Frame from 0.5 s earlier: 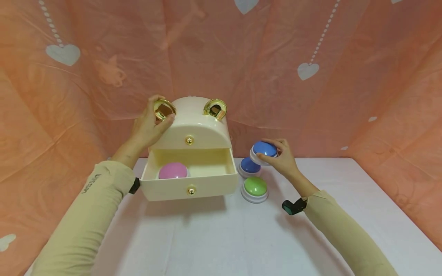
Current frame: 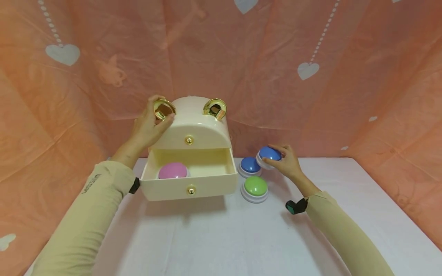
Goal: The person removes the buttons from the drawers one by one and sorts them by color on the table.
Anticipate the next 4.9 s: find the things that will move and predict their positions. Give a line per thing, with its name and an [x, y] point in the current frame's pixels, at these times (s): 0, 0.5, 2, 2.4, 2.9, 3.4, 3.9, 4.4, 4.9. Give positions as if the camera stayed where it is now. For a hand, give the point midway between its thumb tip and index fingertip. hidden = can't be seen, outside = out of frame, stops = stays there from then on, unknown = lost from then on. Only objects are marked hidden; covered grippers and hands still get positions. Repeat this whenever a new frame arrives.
blue button with white base: [269, 157] [275, 160] [274, 168] stops
right hand: [264, 153] [271, 156] [266, 156] [260, 149] [252, 143] [240, 143] [223, 144] [206, 148] [188, 158]

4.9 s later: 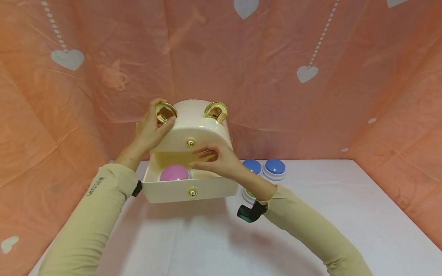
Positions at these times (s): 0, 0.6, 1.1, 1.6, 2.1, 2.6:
pink button with white base: [175, 175] [175, 175] [173, 175] [173, 175] [173, 173] [168, 167]
right hand: [190, 160] [171, 171] [169, 171] [171, 174] [170, 173] [165, 165]

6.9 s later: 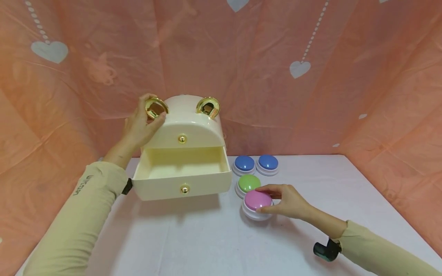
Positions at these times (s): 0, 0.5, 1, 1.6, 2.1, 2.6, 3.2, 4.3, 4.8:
pink button with white base: [258, 205] [255, 212] [254, 214] [254, 210] stops
cream rectangular drawer with gold knob: [183, 176] [183, 176] [183, 176] [183, 176] [183, 176] [183, 176] [182, 175] [183, 159] [183, 158]
right hand: [255, 201] [252, 208] [250, 210] [229, 196] [207, 196] [191, 196] [180, 190] [181, 162] [180, 161]

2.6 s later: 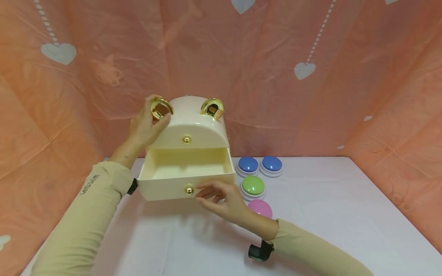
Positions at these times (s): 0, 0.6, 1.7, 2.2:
cream rectangular drawer with gold knob: [187, 177] [187, 175] [188, 160] [188, 158]
right hand: [195, 196] [185, 191] [185, 162] [185, 162]

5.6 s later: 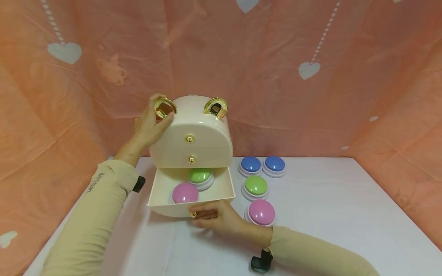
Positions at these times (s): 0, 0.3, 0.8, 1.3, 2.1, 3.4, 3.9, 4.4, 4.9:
pink button with white base: [185, 195] [185, 195] [185, 195] [185, 195] [182, 198] [189, 189] [206, 181] [227, 181] [243, 183]
right hand: [189, 218] [188, 224] [191, 215] [184, 190] [179, 199] [183, 188] [200, 179] [220, 178] [236, 181]

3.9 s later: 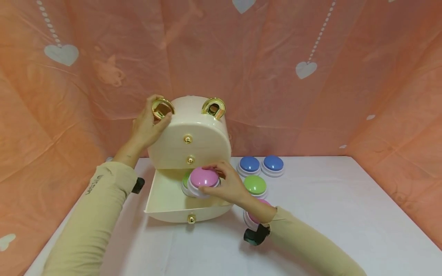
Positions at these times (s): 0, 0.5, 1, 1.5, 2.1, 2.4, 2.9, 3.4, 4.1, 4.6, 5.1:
pink button with white base: [204, 182] [224, 180] [240, 183] [256, 186] [275, 192] [283, 196] [289, 206] [290, 211] stops
right hand: [199, 179] [219, 178] [234, 180] [250, 183] [270, 190] [278, 194] [283, 203] [284, 208] [279, 205] [263, 194] [242, 184]

